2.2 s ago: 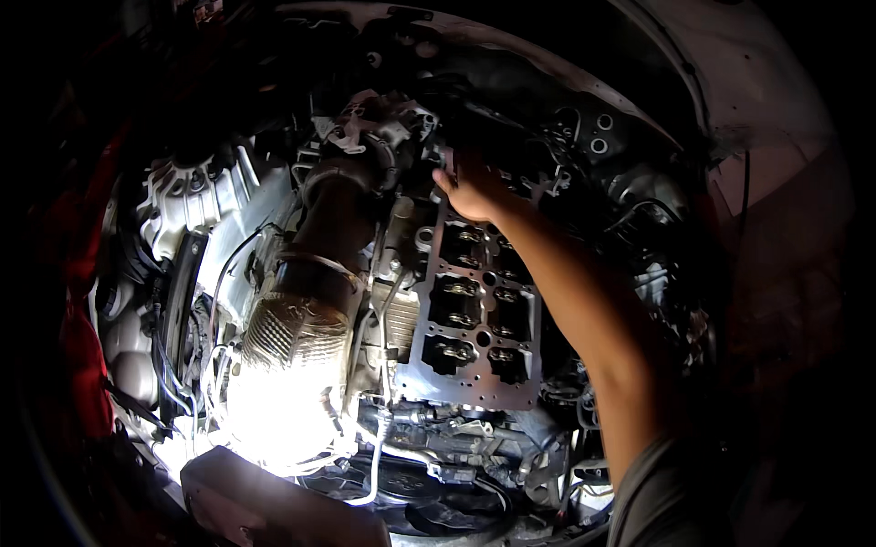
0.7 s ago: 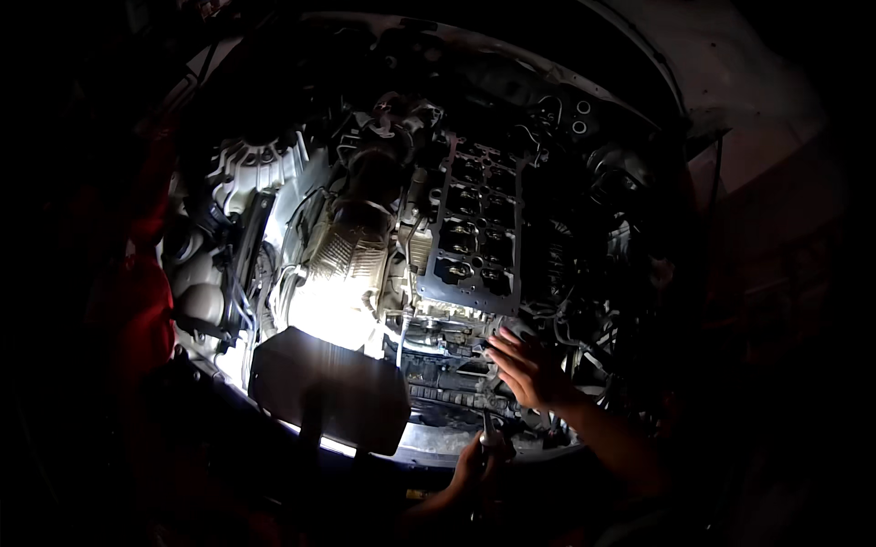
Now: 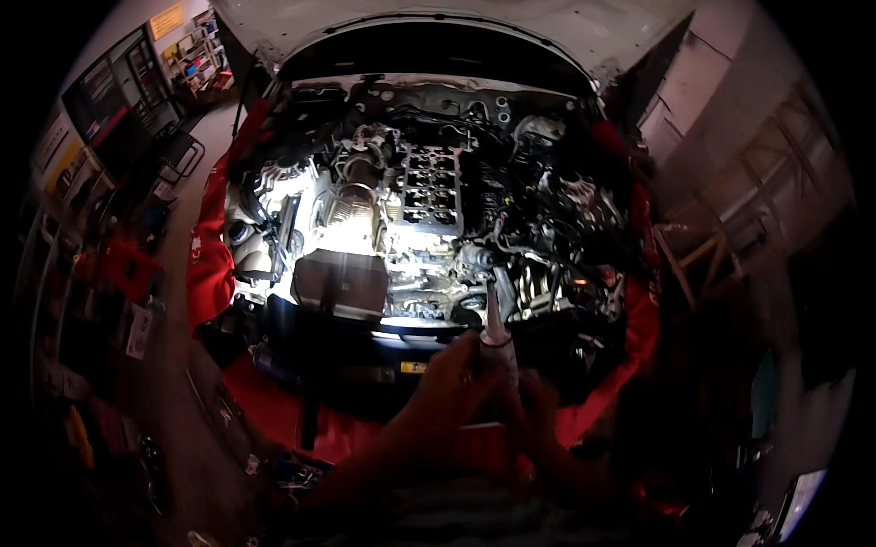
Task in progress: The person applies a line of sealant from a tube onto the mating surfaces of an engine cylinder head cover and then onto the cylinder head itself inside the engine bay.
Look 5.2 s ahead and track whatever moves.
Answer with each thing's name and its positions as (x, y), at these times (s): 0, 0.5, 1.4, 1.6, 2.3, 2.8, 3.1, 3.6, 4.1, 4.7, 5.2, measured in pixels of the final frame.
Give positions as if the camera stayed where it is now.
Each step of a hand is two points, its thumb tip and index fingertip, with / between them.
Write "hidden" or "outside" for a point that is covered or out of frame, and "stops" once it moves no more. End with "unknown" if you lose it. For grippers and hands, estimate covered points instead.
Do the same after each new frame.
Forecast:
sealant tube with white nozzle: (498, 353) (493, 411) (492, 449) (492, 457) (489, 459) (496, 439) (482, 430) (470, 428) (436, 429) (414, 466) (477, 439)
left hand: (499, 367)/(497, 345) (485, 466)/(490, 449) (482, 484)/(479, 490) (484, 486)/(477, 492) (482, 487)/(479, 482) (481, 479)/(476, 468) (466, 475)/(461, 465) (461, 456)/(452, 458) (438, 454)/(433, 427) (407, 456)/(427, 448) (474, 418)/(493, 423)
right hand: (496, 385)/(497, 385) (495, 456)/(490, 447) (489, 489)/(480, 478) (490, 488)/(479, 479) (483, 489)/(475, 482) (494, 460)/(492, 459) (483, 455)/(478, 465) (469, 456)/(480, 451) (451, 454)/(456, 446) (430, 483)/(444, 473) (495, 463)/(500, 448)

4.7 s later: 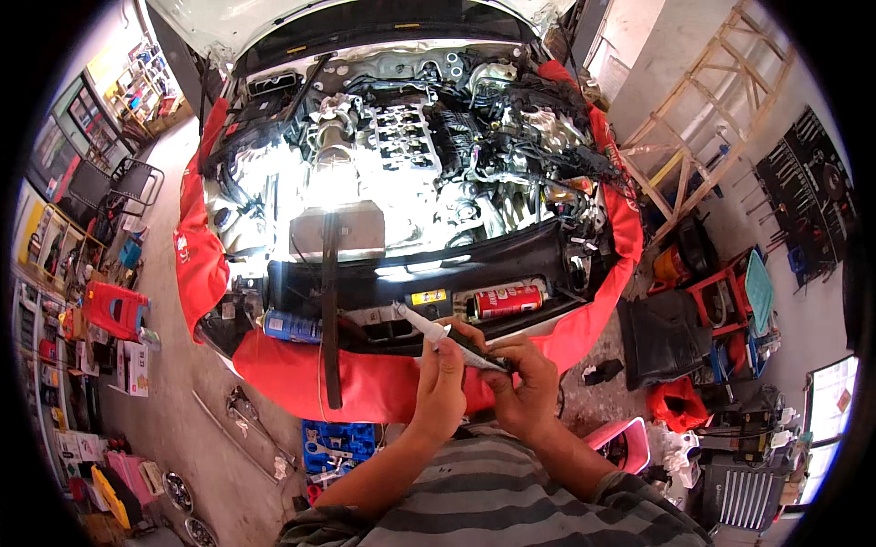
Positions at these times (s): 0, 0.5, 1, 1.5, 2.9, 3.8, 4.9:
sealant tube with white nozzle: (463, 353) (516, 314) (543, 182) (397, 89) (442, 90) (626, 357) (488, 407)
red spray can: (505, 299) (505, 299) (505, 299) (505, 299) (505, 299) (471, 278) outside
left hand: (455, 339)/(470, 331) (507, 292)/(524, 297) (534, 193)/(541, 193) (441, 269)/(434, 256) (443, 257)/(435, 268) (471, 310)/(450, 277) (424, 535)/outside
right hand: (483, 370)/(494, 353) (538, 337)/(541, 313) (561, 162)/(547, 154) (392, 66)/(392, 77) (422, 72)/(424, 85) (615, 342)/(616, 352) (481, 420)/(489, 417)

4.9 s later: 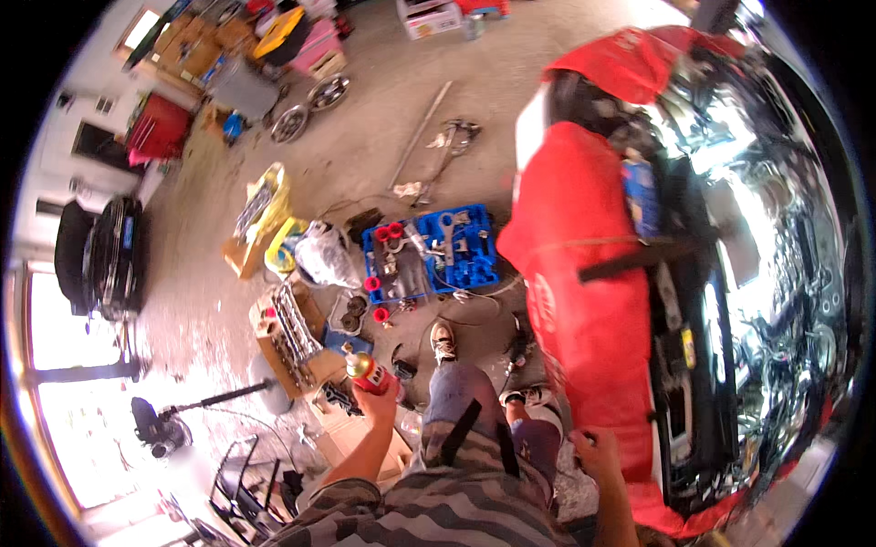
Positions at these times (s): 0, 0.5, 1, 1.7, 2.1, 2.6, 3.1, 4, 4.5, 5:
sealant tube with white nozzle: (587, 439) (406, 306) (442, 322) (522, 404) hidden hidden hidden hidden hidden hidden
red spray can: (371, 377) (361, 376) (390, 318) (415, 275) (417, 279) hidden hidden hidden hidden hidden
work lamp with long handle: (719, 219) (719, 219) (719, 219) (719, 219) (719, 219) (719, 219) (719, 219) (719, 219) (719, 219) (716, 237)
left hand: (394, 379)/(363, 374) (384, 391)/(371, 389) (409, 331)/(395, 325) (419, 277)/(398, 275) (443, 350)/(432, 339) (635, 321)/(646, 306) (654, 321)/(636, 306) (646, 306)/(639, 297) (598, 319)/(592, 315) (629, 295)/(627, 281)
right hand: (573, 435)/(573, 440) (409, 309)/(413, 311) (436, 321)/(444, 327) (523, 391)/(524, 396) (528, 494)/(531, 499) (507, 472)/(512, 468) (468, 493)/(469, 503) unknown

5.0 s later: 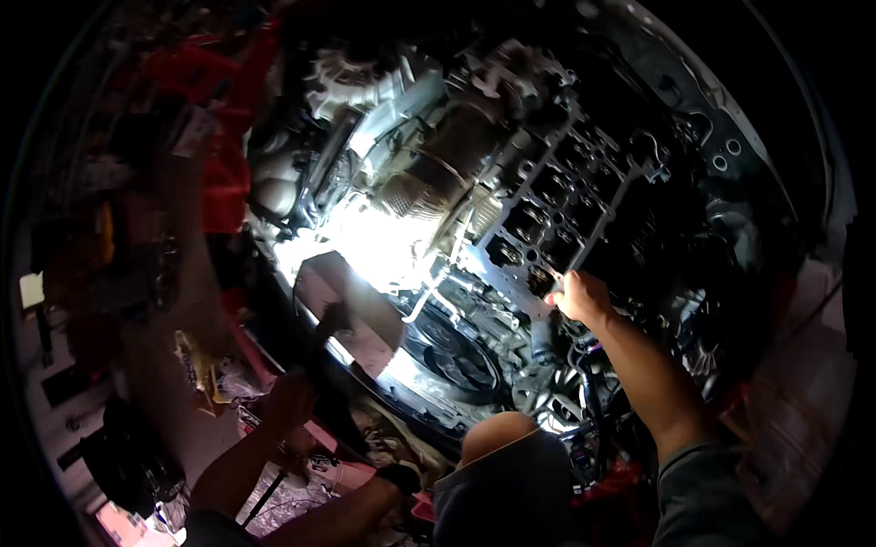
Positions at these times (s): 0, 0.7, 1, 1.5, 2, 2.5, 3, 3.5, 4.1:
sealant tube with white nozzle: hidden hidden (578, 296) (595, 307) (594, 317) (592, 313) hidden hidden (696, 154)
work lamp with long handle: (348, 313) (216, 342) hidden (521, 10) (582, 45) (523, 67) stops
left hand: (314, 405)/(310, 392) (201, 397)/(180, 374) unknown
right hand: (549, 299)/(559, 289) (545, 300)/(560, 286) (538, 296)/(560, 285) (547, 302)/(573, 299) (543, 304)/(568, 301) (539, 301)/(564, 297) (557, 303)/(586, 300) unknown

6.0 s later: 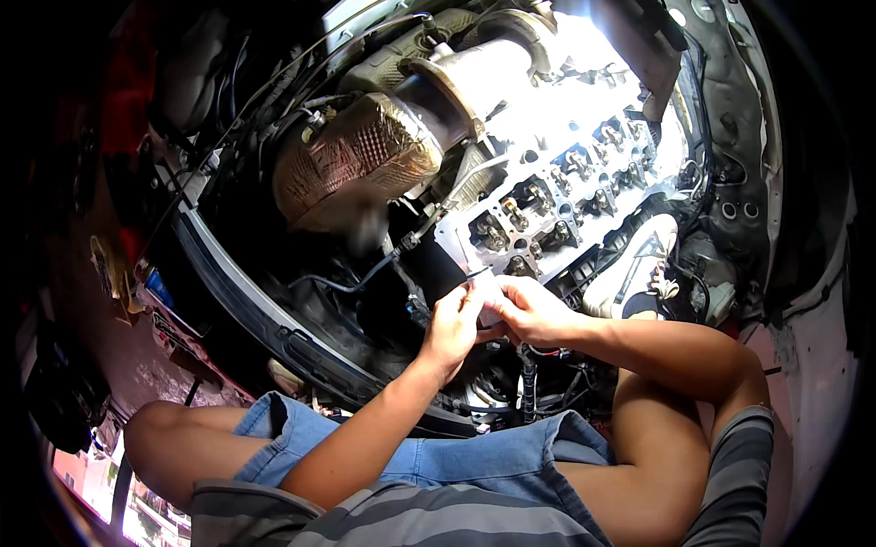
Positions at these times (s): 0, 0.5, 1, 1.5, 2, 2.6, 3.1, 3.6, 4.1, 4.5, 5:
sealant tube with white nozzle: (485, 293) (480, 291) (481, 288) (484, 291) (486, 295) (492, 301) (493, 311) (499, 320) (504, 329) (510, 330) (517, 331)
left hand: (474, 280)/(495, 286) (468, 273)/(491, 288) (468, 270)/(490, 289) (471, 273)/(489, 291) (474, 275)/(489, 296) (479, 285)/(497, 304) (481, 292)/(496, 312) (486, 304)/(501, 323) (494, 315)/(508, 332) (501, 316)/(514, 334) (507, 315)/(519, 334)
right hand: (481, 297)/(481, 310) (478, 282)/(463, 301) (478, 283)/(473, 303) (480, 287)/(482, 311) (483, 290)/(480, 313) (488, 300)/(488, 320) (489, 305)/(484, 328) (494, 318)/(488, 334) (500, 325)/(495, 347) (507, 327)/(502, 348) (512, 326)/(506, 346)

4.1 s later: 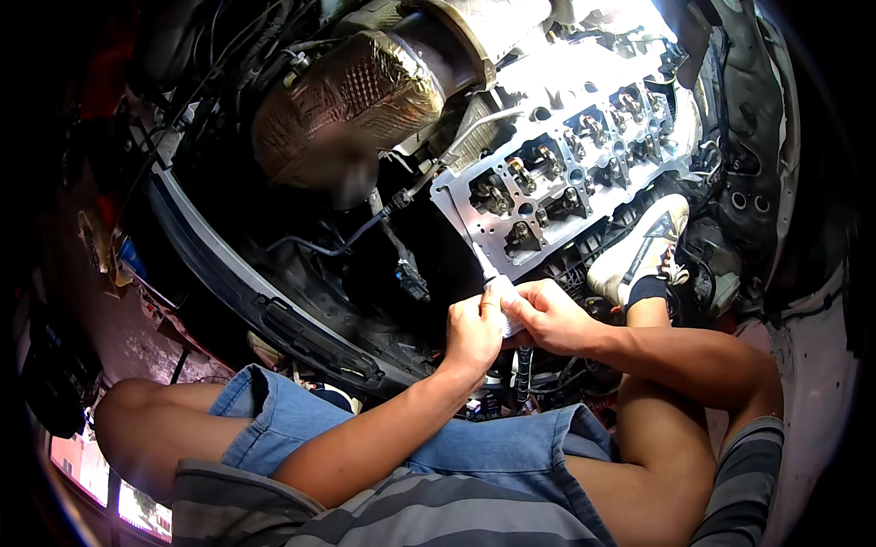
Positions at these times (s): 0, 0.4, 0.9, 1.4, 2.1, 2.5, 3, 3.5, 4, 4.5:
sealant tube with white nozzle: (504, 302) (510, 304) (517, 305) (518, 306) (510, 312) (514, 315) (518, 322) (524, 324) (528, 323) (532, 322)
left hand: (493, 286)/(507, 306) (500, 288)/(513, 307) (507, 286)/(519, 308) (508, 291)/(518, 315) (505, 295)/(519, 316) (506, 298)/(522, 322) (510, 305)/(524, 328) (516, 309)/(530, 332) (520, 307)/(533, 331) (524, 308)/(535, 330)
right hand: (500, 297)/(493, 321) (507, 300)/(500, 322) (514, 299)/(505, 321) (515, 301)/(505, 324) (509, 307)/(503, 331) (512, 314)/(509, 335) (514, 315)/(511, 338) (520, 316)/(519, 342) (526, 321)/(524, 341) (529, 318)/(536, 343)

